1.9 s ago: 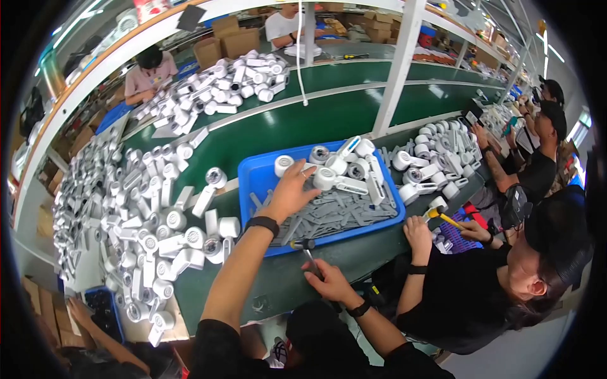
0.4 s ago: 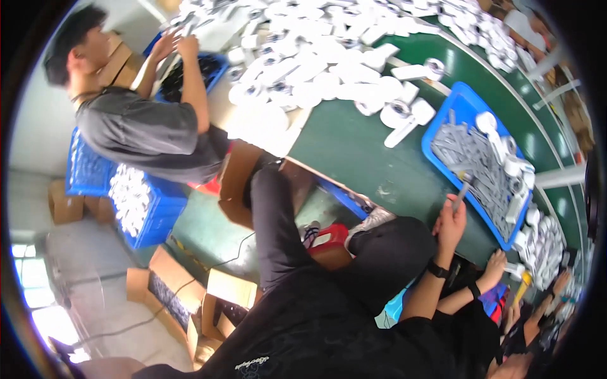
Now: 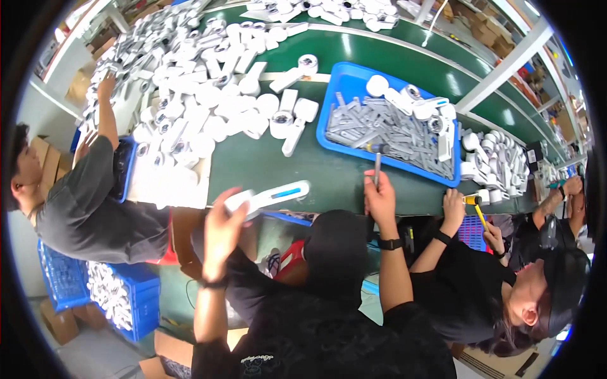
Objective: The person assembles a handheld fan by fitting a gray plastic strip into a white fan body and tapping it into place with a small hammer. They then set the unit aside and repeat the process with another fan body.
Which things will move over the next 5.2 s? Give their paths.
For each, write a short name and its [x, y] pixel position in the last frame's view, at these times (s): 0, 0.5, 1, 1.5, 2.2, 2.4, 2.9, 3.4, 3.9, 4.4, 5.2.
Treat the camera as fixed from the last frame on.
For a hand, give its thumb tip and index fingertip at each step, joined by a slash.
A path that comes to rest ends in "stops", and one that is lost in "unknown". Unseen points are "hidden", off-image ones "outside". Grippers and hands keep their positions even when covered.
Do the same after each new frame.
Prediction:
small hammer with yellow and black head: [377, 171] [381, 173] [388, 176] [384, 175] [385, 175] [384, 174] [393, 169] [380, 180] [354, 178] stops
white handheld fan body: [266, 198] [315, 179] [317, 180] [317, 180] [317, 180] [317, 180] [317, 180] [317, 178] [312, 179] [318, 182] [318, 179]
gray plastic strip: hidden hidden hidden [335, 89] [341, 109] [344, 110] [349, 127] [347, 181] [327, 182] [328, 183] [333, 183]
left hand: [245, 203]/[241, 189] [300, 169]/[285, 156] [341, 115]/[340, 103] [334, 82]/[331, 84] [332, 126]/[336, 120] [338, 125]/[340, 120] [335, 118]/[334, 112] [296, 160]/[299, 149] [313, 184]/[313, 167] [313, 186]/[316, 175] [311, 185]/[314, 173]
right hand: [366, 179]/[366, 174] [369, 181]/[368, 171] [377, 181]/[374, 177] [373, 180]/[370, 177] [373, 180]/[371, 177] [372, 179]/[370, 177] [384, 173]/[378, 164] [363, 184]/[360, 185] [343, 186]/[337, 180] [343, 185]/[336, 182] [343, 190]/[342, 184]

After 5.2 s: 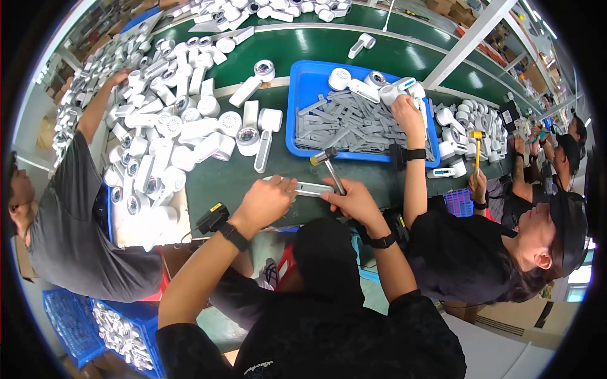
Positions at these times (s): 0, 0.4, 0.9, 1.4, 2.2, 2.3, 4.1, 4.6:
small hammer with yellow and black head: [335, 178] [334, 181] [336, 183] [332, 181] [353, 194] [352, 196] [354, 173] [331, 196]
gray plastic strip: [312, 189] [311, 190] [307, 190] [309, 190] [310, 183] [312, 183] [280, 189] [288, 188]
left hand: [291, 197]/[291, 184] [289, 198]/[291, 183] [286, 198]/[292, 181] [292, 198]/[311, 187] [285, 191]/[307, 181] [286, 191]/[308, 181] [275, 200]/[276, 188] [280, 202]/[282, 189]
right hand: [324, 195]/[322, 188] [323, 197]/[320, 189] [324, 188]/[317, 188] [321, 185]/[316, 186] [355, 202]/[350, 188] [349, 205]/[346, 191] [355, 181]/[344, 171] [328, 212]/[326, 185]

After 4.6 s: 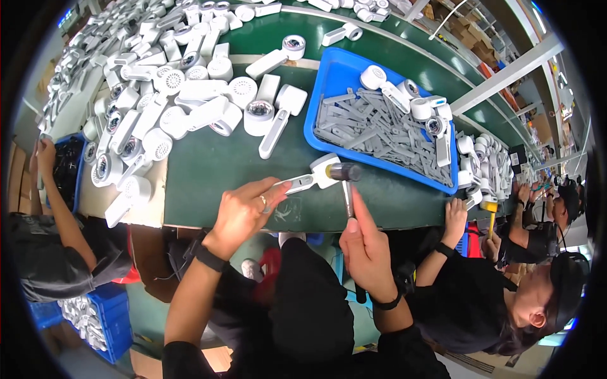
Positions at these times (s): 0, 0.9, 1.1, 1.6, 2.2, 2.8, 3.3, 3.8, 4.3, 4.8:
small hammer with yellow and black head: [349, 205] [309, 206] [350, 210] [357, 194] [355, 210] [360, 224] [369, 182] [354, 176] [343, 182] [350, 182]
white handheld fan body: [309, 180] [305, 179] [306, 178] [311, 183] [301, 189] [301, 189] [301, 189] [303, 182] [300, 190] [299, 185]
gray plastic strip: [295, 185] [277, 189] [289, 187] [326, 194] [314, 208] [309, 211] [326, 190] [320, 185] [315, 193] [314, 188]
left hand: [281, 200]/[289, 185] [281, 197]/[259, 148] [285, 199]/[274, 168] [296, 206]/[293, 206] [280, 193]/[318, 172] [320, 220]/[324, 218] [301, 198]/[302, 163] [301, 195]/[302, 177] stops
right hand: [342, 223]/[344, 190] [315, 224]/[315, 191] [331, 222]/[331, 207] [335, 208]/[340, 197] [327, 225]/[322, 213] [336, 229]/[341, 225] [353, 188]/[346, 182] [342, 191]/[333, 186] [334, 190]/[328, 188] [336, 189]/[325, 187]

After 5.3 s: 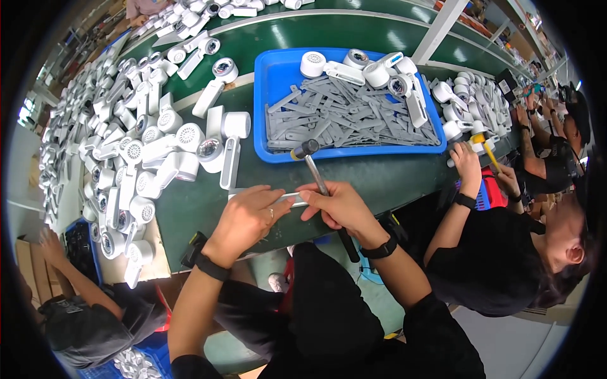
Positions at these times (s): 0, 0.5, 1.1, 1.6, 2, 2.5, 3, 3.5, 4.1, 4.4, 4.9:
small hammer with yellow and black head: [319, 179] [348, 211] [332, 210] [316, 205] [351, 202] [297, 209] [274, 214] [317, 186] [329, 183] [330, 191] [324, 190]
white handheld fan body: [282, 200] [279, 200] [281, 199] [273, 200] [270, 204] [264, 196] [265, 195] [262, 194] [122, 114] [111, 110] hidden
gray plastic strip: [293, 199] [296, 198] [298, 197] [289, 198] [268, 235] [256, 207] [250, 210] [252, 206] [118, 125] hidden hidden
left hand: [286, 210]/[292, 198] [285, 210]/[291, 199] [285, 208]/[291, 194] [284, 208]/[270, 149] [261, 233]/[279, 228] [254, 231]/[249, 214] [252, 222]/[242, 207] [250, 222]/[240, 210] [113, 132]/[116, 139] [111, 117]/[116, 124] [199, 87]/[196, 76]
right hand: [304, 192]/[299, 193] [352, 216]/[335, 203] [337, 226]/[329, 203] [319, 225]/[310, 200] [355, 215]/[342, 200] [307, 223]/[296, 207] [285, 227]/[277, 210] [318, 204]/[304, 185] [323, 198]/[317, 186] [322, 206]/[318, 190] [320, 207]/[315, 190]

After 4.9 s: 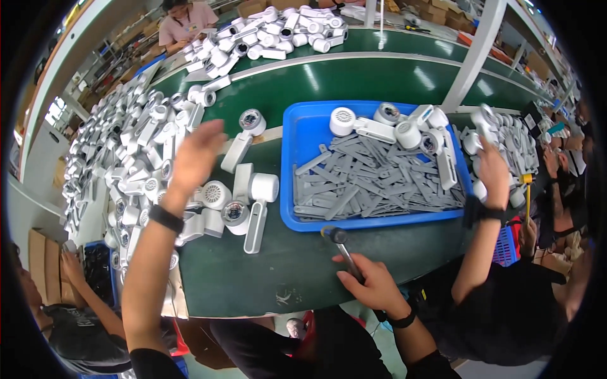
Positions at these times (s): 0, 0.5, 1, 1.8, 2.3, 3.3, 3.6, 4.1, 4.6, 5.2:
small hammer with yellow and black head: [348, 260] [348, 255] [359, 248] [369, 242] [369, 242] [384, 248] [353, 245] [340, 248] [347, 246] [345, 248]
white handheld fan body: [360, 126] [352, 121] [280, 276] [290, 274] [290, 274] [296, 268] [300, 260] [298, 260] [304, 264] [305, 267]
gray plastic strip: hidden hidden hidden hidden hidden [340, 257] [318, 263] [312, 268] stops
left hand: [223, 139]/[221, 125] [341, 122]/[336, 97] [257, 267]/[243, 255] [311, 159]/[304, 153] [305, 159]/[309, 150] [285, 285]/[267, 261] [284, 282]/[278, 263] [290, 278]/[286, 263] [289, 279]/[291, 267] [303, 280]/[312, 270]
right hand: [342, 276]/[339, 259] [338, 272]/[337, 255] [350, 261]/[347, 249] [357, 256]/[354, 248] [356, 255]/[353, 248] [362, 261]/[359, 263] [339, 261]/[335, 255] [329, 263]/[327, 260] [334, 261]/[332, 257] [330, 261]/[326, 262]

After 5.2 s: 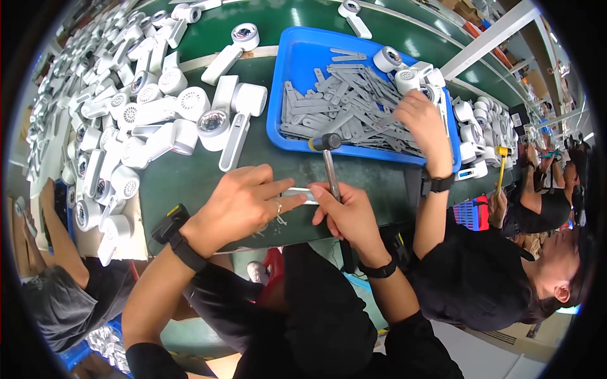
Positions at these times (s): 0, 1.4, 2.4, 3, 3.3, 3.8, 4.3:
small hammer with yellow and black head: [332, 176] [370, 214] [329, 185] [364, 178] [360, 174] [370, 174] [326, 191]
white handheld fan body: [284, 195] [285, 192] [287, 191] [266, 178] [259, 178] [274, 178] [286, 173]
gray plastic strip: [299, 195] [306, 193] [305, 195] [262, 225] [254, 208] [246, 195] [260, 189]
left hand: [286, 207]/[299, 194] [287, 202]/[299, 195] [280, 202]/[294, 194] [261, 220]/[270, 214] [269, 243]/[251, 217] [235, 214]/[236, 196] [249, 207]/[250, 192]
right hand: [316, 188]/[309, 190] [365, 229]/[344, 228] [316, 207]/[325, 190] [350, 191]/[347, 180] [345, 189]/[343, 181] [361, 182]/[352, 179] [333, 202]/[318, 213]

